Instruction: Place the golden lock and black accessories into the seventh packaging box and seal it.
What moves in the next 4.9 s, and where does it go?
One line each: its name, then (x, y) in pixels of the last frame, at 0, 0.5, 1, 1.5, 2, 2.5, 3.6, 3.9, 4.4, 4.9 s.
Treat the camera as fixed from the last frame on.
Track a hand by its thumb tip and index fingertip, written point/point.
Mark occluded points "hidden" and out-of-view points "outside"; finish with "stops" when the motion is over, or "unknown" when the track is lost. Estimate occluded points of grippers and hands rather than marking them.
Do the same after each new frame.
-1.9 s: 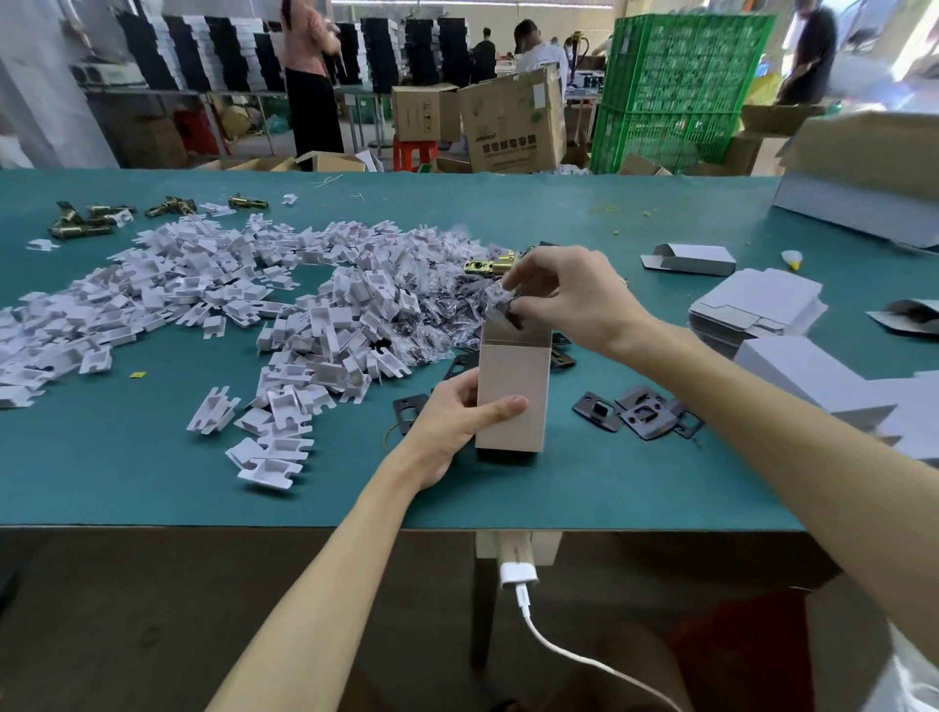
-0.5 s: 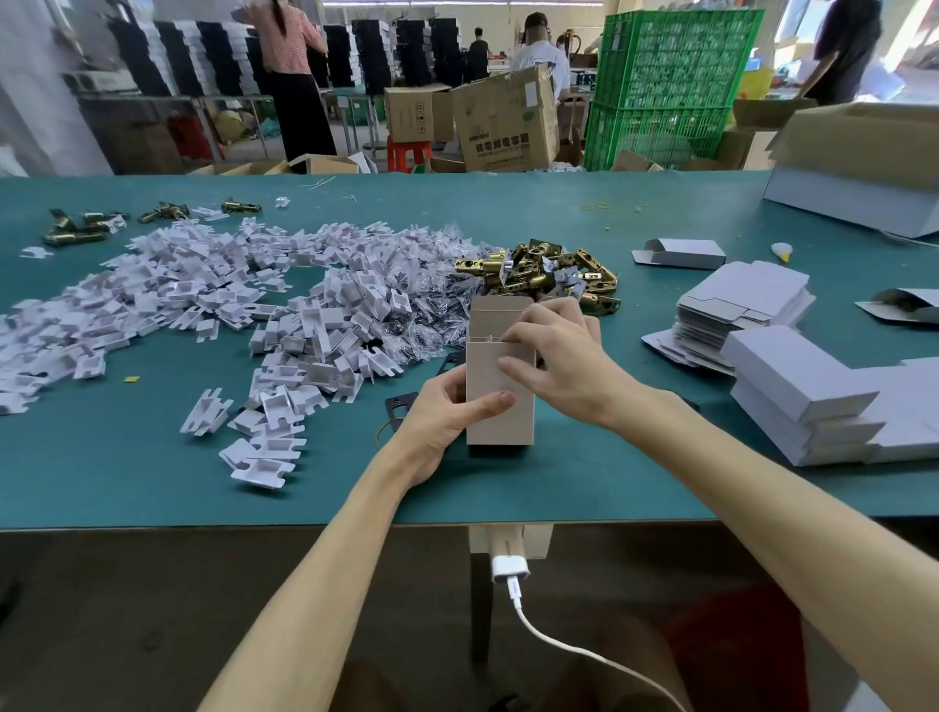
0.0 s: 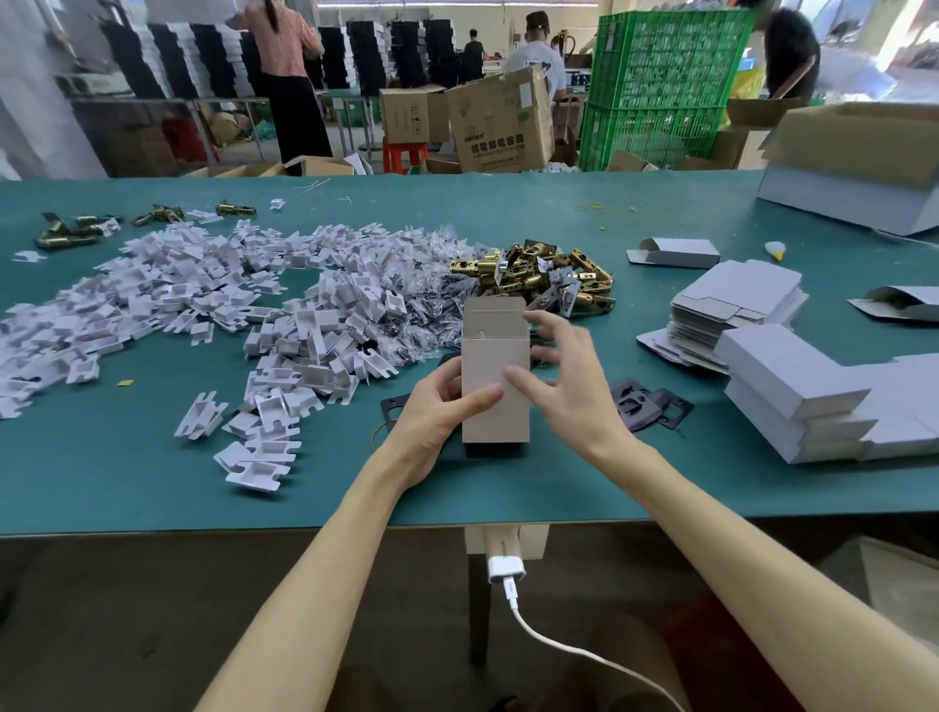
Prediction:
white cardboard packaging box: (496, 382) (496, 409) (501, 432) (505, 434) (503, 439) (476, 406) (511, 410) (523, 401) (521, 395) (491, 406)
left hand: (501, 387)/(496, 358) (485, 372)/(488, 358) (487, 376)/(488, 392) (488, 374)/(490, 344) (489, 379)/(493, 382) (437, 361)/(437, 373) (476, 370)/(468, 392) (486, 380)/(498, 358) (492, 381)/(499, 348) (482, 382)/(489, 366)
right hand: (508, 370)/(525, 313) (518, 385)/(519, 357) (523, 384)/(515, 388) (524, 380)/(538, 372) (517, 384)/(526, 381) (487, 400)/(489, 374) (548, 369)/(553, 396) (565, 361)/(560, 388) (558, 357)/(557, 388) (466, 440)/(517, 373)

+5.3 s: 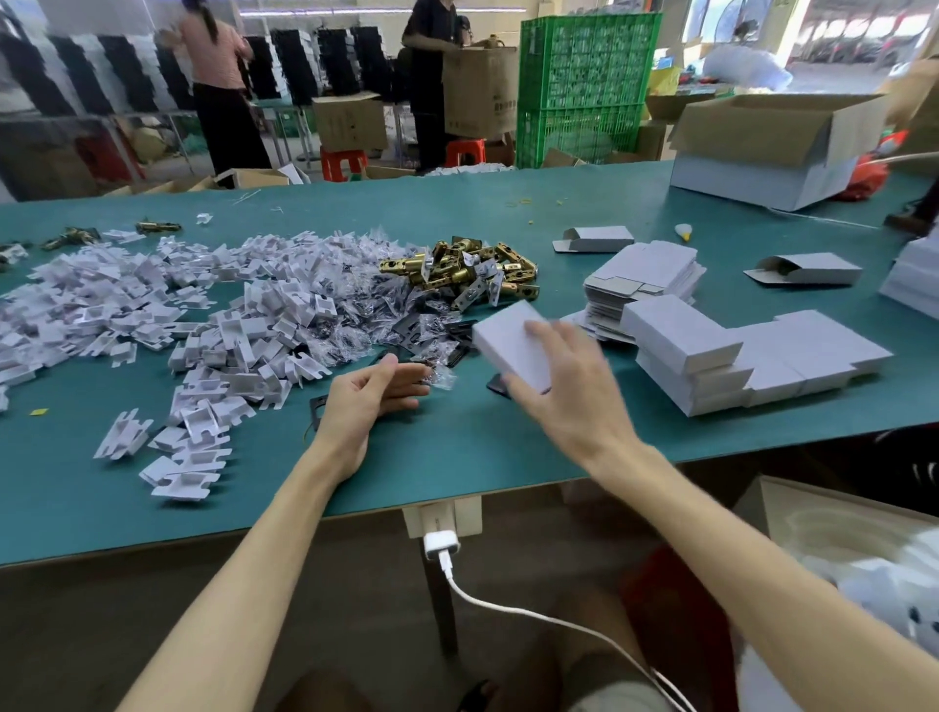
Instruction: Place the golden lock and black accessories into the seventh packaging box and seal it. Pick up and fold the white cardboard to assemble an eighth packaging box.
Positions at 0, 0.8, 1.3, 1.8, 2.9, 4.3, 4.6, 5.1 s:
white cardboard packaging box: (515, 345) (673, 304) (697, 307) stops
white foldable cardboard packaging box: (643, 267) (643, 267) (643, 267) (649, 258) (417, 356) (397, 348) (398, 352) (404, 347)
left hand: (394, 356)/(424, 371) (399, 356)/(428, 374) (404, 357)/(433, 372) (396, 356)/(424, 371) (396, 355)/(414, 359) (388, 353)/(394, 354) (385, 355)/(393, 349) (394, 346)/(409, 358)
right hand: (510, 373)/(533, 323) (661, 341)/(687, 283) (628, 316)/(649, 263) (601, 310)/(612, 268) (487, 366)/(476, 360) (424, 376)/(419, 378) (447, 376)/(443, 354) (434, 367)/(445, 334)

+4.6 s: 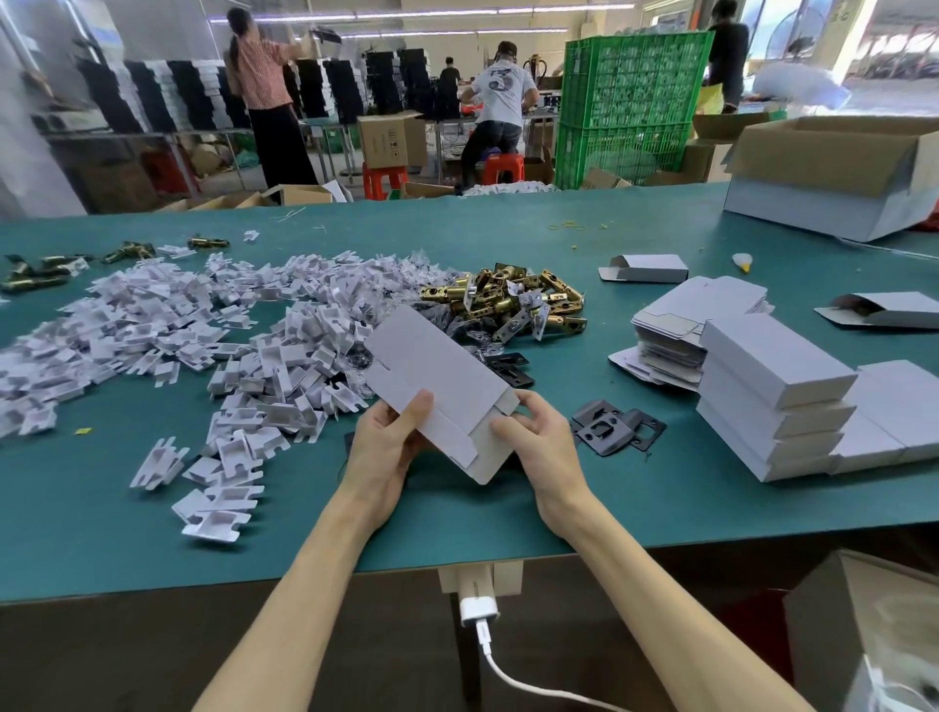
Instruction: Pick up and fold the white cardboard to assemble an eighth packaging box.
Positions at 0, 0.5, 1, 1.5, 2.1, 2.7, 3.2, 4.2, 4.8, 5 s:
white foldable cardboard packaging box: (440, 392) (448, 389) (439, 401) (428, 408) (452, 433) (459, 436) (450, 436) (452, 463) (464, 476) (467, 478)
left hand: (426, 395)/(434, 387) (439, 389)/(451, 398) (439, 402)/(451, 376) (421, 390)/(424, 386) (444, 406)/(442, 400) (437, 401)/(449, 407) (430, 389)/(433, 360) (443, 402)/(453, 399) (449, 402)/(462, 407) (449, 404)/(462, 405)
right hand: (492, 421)/(488, 397) (480, 413)/(491, 376) (470, 419)/(472, 391) (472, 422)/(455, 428) (472, 407)/(483, 454) (494, 402)/(485, 434) (477, 399)/(498, 350) (473, 424)/(468, 399) (484, 406)/(473, 412) (487, 409)/(472, 415)

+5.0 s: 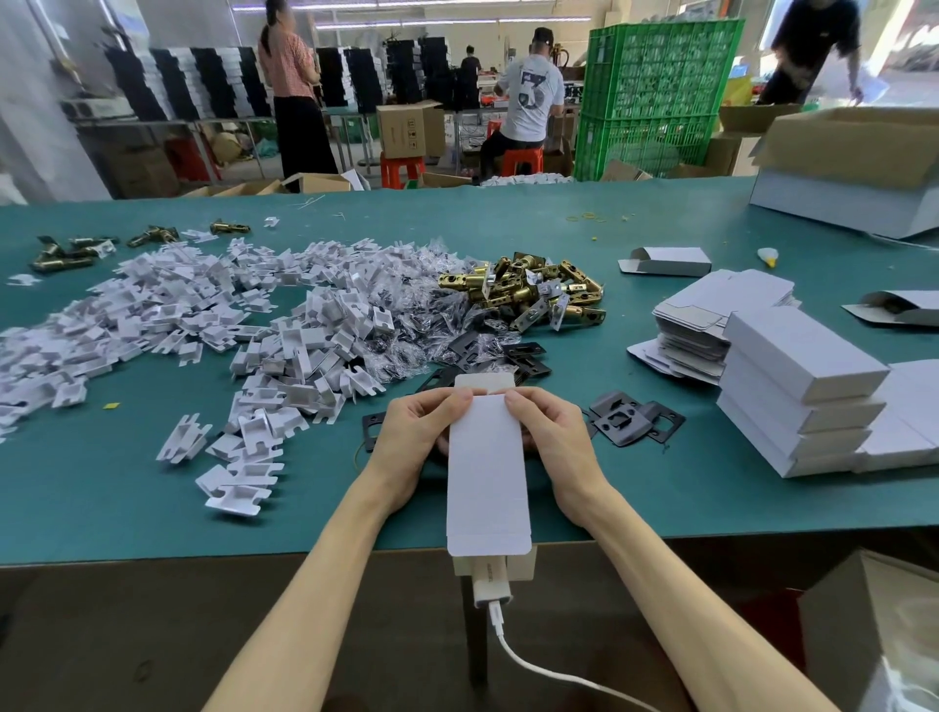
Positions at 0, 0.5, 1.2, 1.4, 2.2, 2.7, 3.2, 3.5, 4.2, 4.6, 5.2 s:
white foldable cardboard packaging box: (487, 462) (490, 464) (486, 466) (487, 464) (490, 476) (495, 450) (503, 458) (502, 461) (501, 466) (504, 464) (509, 457)
left hand: (470, 389)/(482, 392) (470, 389)/(486, 389) (470, 395)/(482, 380) (470, 395)/(472, 361) (467, 397)/(473, 396) (443, 385)/(438, 400) (452, 383)/(464, 389) (453, 388)/(452, 401) (453, 388)/(440, 407) (456, 387)/(446, 406) (460, 385)/(469, 382)
right hand: (508, 396)/(492, 401) (509, 395)/(492, 402) (505, 395)/(499, 387) (504, 396)/(509, 366) (493, 403)/(493, 389) (493, 400)/(483, 385) (497, 406)/(482, 390) (493, 410)/(478, 393) (494, 411)/(479, 392) (496, 413)/(483, 392) (505, 403)/(494, 386)

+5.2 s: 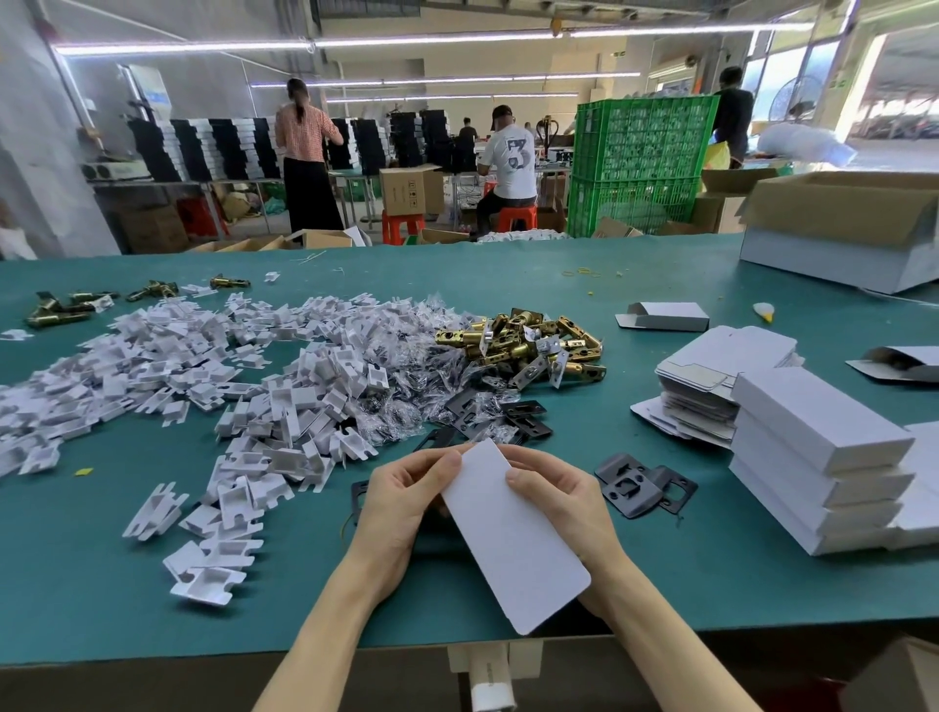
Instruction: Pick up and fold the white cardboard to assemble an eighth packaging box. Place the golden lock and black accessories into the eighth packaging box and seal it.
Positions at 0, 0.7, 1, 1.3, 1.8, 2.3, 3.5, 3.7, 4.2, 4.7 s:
white foldable cardboard packaging box: (514, 534) (495, 509) (478, 500) (492, 418) (446, 429) (455, 434) (467, 441) (474, 445) (476, 457) (478, 462)
golden lock latch: hidden hidden hidden hidden hidden hidden (499, 290) (485, 351) (452, 385) hidden
left hand: (459, 454)/(469, 448) (453, 452)/(468, 443) (435, 440)/(465, 467) (450, 431)/(472, 444) (454, 445)/(458, 443) (471, 431)/(468, 425) (485, 440)/(475, 426) (493, 451)/(486, 428) (493, 456)/(490, 431) (493, 462)/(489, 438)
right hand: (508, 475)/(496, 454) (521, 458)/(506, 436) (473, 505)/(470, 453) (493, 466)/(494, 490) (489, 472)/(485, 475) (500, 456)/(507, 441) (461, 308)/(500, 285) (459, 364)/(478, 335) (436, 398)/(441, 389) (463, 400)/(450, 402)

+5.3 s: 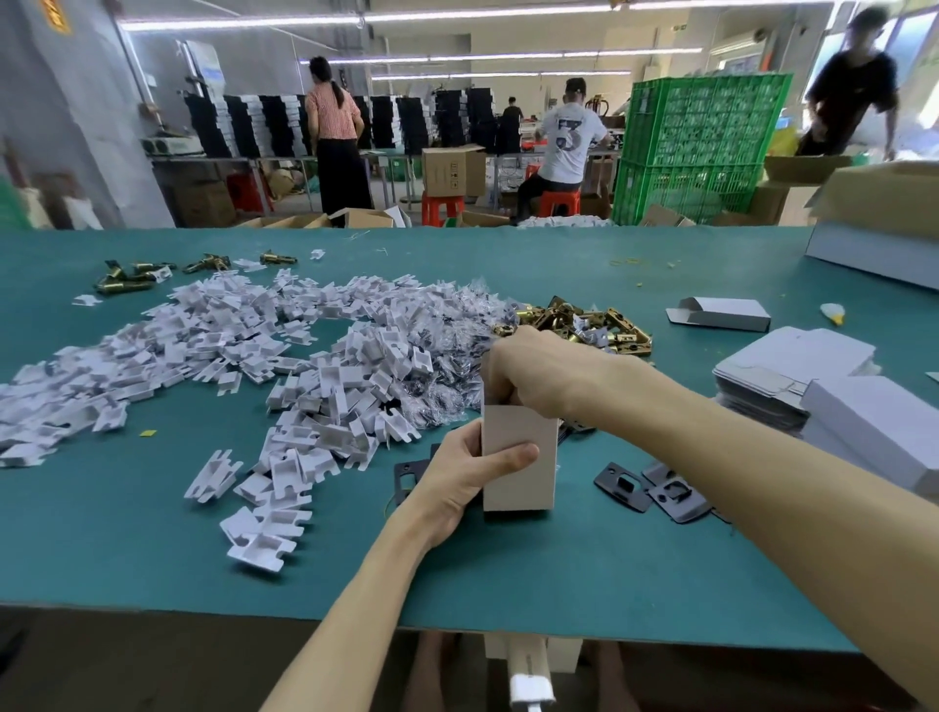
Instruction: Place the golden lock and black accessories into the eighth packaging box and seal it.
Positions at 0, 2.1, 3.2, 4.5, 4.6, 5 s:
white foldable cardboard packaging box: (519, 449) (518, 450) (513, 434) (512, 435) (518, 439) (487, 431)
small clear bag of screws: hidden (470, 324) (513, 360) hidden hidden hidden
left hand: (534, 451)/(531, 430) (529, 437)/(519, 435) (530, 436)/(521, 422) (525, 431)/(533, 421) (523, 430)/(541, 427) (478, 402)/(515, 429)
right hand: (532, 386)/(496, 410) (478, 325)/(461, 326) (520, 365)/(513, 346) (521, 356)/(511, 361) (516, 349)/(504, 354) (513, 355)/(503, 360)

